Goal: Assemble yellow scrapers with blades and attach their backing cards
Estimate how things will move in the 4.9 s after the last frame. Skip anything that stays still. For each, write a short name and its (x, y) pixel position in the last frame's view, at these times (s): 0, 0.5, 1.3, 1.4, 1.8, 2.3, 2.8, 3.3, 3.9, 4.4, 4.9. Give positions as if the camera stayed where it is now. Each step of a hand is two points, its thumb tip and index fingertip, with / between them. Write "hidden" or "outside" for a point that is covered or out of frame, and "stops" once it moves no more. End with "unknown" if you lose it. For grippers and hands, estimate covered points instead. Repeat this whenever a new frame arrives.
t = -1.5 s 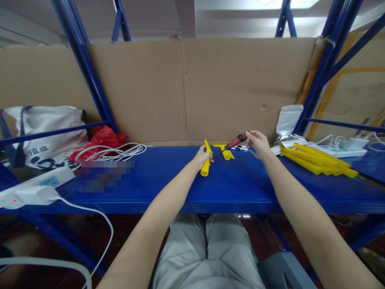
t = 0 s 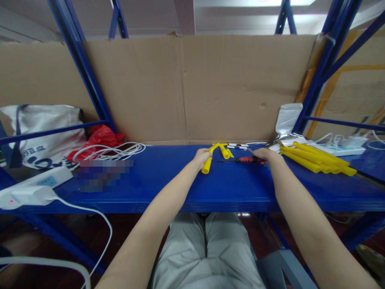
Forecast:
yellow scraper: (208, 161) (210, 161) (212, 160) (212, 160) (212, 160) (212, 160) (212, 160) (211, 161) (207, 158) (208, 156) (195, 148)
black and white backing card: (238, 146) (238, 146) (238, 146) (238, 146) (238, 146) (237, 145) (235, 132) (237, 136) (233, 134) (232, 134) (223, 137)
right hand: (248, 149)/(252, 159) (250, 153)/(254, 159) (250, 145)/(253, 144) (246, 146)/(249, 144) (236, 146)/(240, 144) (241, 145)/(243, 143) (240, 134)/(244, 131) (239, 134)/(247, 129) (238, 136)/(241, 135) (239, 136)/(241, 136) (231, 138)/(232, 137)

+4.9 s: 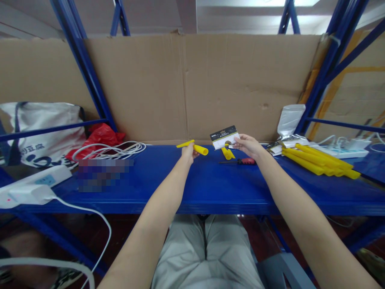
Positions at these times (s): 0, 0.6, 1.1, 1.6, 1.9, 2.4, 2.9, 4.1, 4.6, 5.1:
yellow scraper: (196, 149) (202, 147) (213, 150) (221, 157) (221, 160) (223, 162) (223, 164) (255, 145) (303, 151) (313, 152)
black and white backing card: (225, 137) (212, 142) (211, 143) (212, 140) (213, 140) (215, 140) (212, 145) (244, 122) (288, 136) (292, 141)
left hand: (193, 142)/(194, 143) (197, 141)/(199, 142) (200, 141)/(203, 142) (208, 142)/(211, 142) (205, 138)/(211, 139) (208, 140)/(208, 141) (207, 147)/(200, 141) (206, 145)/(202, 143) (208, 149)/(205, 144) (209, 150)/(207, 146)
right hand: (233, 139)/(234, 137) (218, 144)/(224, 145) (217, 143)/(226, 146) (218, 142)/(226, 145) (219, 141)/(226, 144) (223, 141)/(229, 144) (222, 145)/(224, 143) (245, 139)/(240, 132) (300, 145)/(293, 140) unknown

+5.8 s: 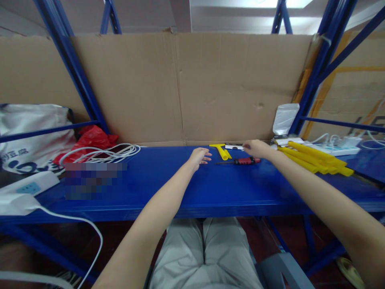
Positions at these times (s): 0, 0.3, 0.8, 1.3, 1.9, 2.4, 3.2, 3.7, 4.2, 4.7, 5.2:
red and black screwdriver: (241, 161) (241, 161) (241, 161) (241, 161) (241, 161) (241, 163) (263, 162) (268, 161) stops
yellow scraper: (221, 152) (221, 151) (219, 151) (211, 159) (204, 159) (201, 158) (202, 160) (204, 160) (206, 162) (205, 159) (206, 158)
metal scraper blade: (250, 153) (250, 153) (250, 153) (250, 153) (250, 153) (250, 153) (250, 153) (250, 153) (239, 149) (224, 143) (221, 146)
left hand: (208, 151)/(210, 150) (209, 151)/(211, 150) (209, 151)/(211, 150) (209, 154)/(212, 152) (208, 153)/(201, 146) (208, 153)/(208, 148) (210, 155)/(209, 151) (212, 158)/(212, 154) (214, 160)/(214, 155) (212, 158)/(212, 153) (213, 157)/(214, 151)
right hand: (245, 149)/(243, 148) (227, 157)/(222, 153) (223, 151)/(219, 149) (211, 162)/(207, 161) (205, 174)/(200, 172) (228, 161)/(225, 161) (253, 156)/(253, 159) (247, 152)/(257, 152) unknown

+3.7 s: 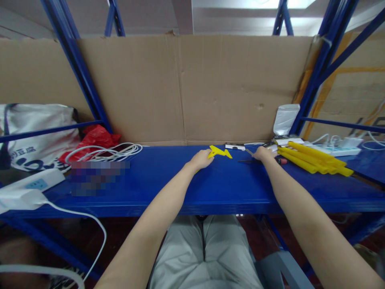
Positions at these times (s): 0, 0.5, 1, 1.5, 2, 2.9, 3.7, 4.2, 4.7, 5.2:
metal scraper blade: (250, 153) (239, 148) (225, 143) (222, 146) (223, 147) (223, 148) (222, 155) stops
small yellow clamp plate: (228, 153) (228, 153) (228, 153) hidden hidden hidden hidden (227, 152) (236, 144) (233, 144)
left hand: (213, 157)/(213, 153) (215, 160)/(215, 155) (212, 157)/(212, 152) (213, 157)/(215, 151) (215, 157)/(217, 150) (215, 158)/(223, 150) (214, 161)/(221, 155) (214, 161)/(220, 155) (214, 162)/(219, 154) (215, 162)/(219, 151)

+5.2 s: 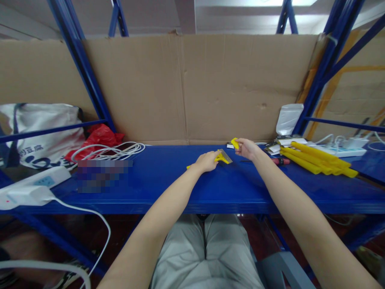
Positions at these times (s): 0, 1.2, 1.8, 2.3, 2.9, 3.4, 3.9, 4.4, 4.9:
small yellow clamp plate: (235, 144) (224, 151) (224, 153) (224, 152) (224, 151) (227, 152) (229, 153) (228, 156) (228, 159)
left hand: (217, 162)/(221, 151) (218, 162)/(220, 154) (218, 160)/(222, 154) (217, 160)/(222, 154) (217, 158)/(221, 155) (218, 158)/(225, 152) (221, 158)/(227, 152) (220, 161)/(227, 154) (219, 164)/(226, 158)
right hand: (235, 141)/(234, 142) (224, 151)/(228, 152) (221, 150)/(229, 153) (223, 151)/(228, 153) (225, 149)/(227, 151) (226, 148)/(230, 150) (227, 147)/(227, 150) (234, 147)/(231, 149) (249, 155)/(247, 151)

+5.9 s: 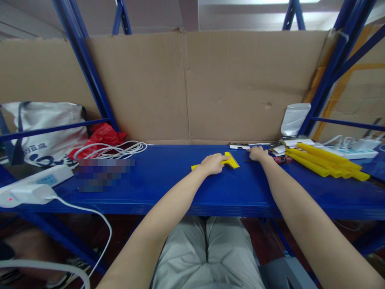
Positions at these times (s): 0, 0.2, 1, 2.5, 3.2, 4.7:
small yellow clamp plate: (232, 160) (231, 160) (233, 160) (229, 154) (227, 153) (216, 142)
left hand: (223, 164)/(229, 158) (223, 164)/(229, 158) (224, 165)/(230, 158) (221, 159)/(225, 154) (218, 159)/(222, 148) (217, 154)/(218, 151)
right hand: (250, 152)/(245, 150) (250, 153)/(244, 151) (242, 157)/(242, 158) (227, 150)/(227, 151) (225, 153)/(225, 153) (254, 152)/(249, 150)

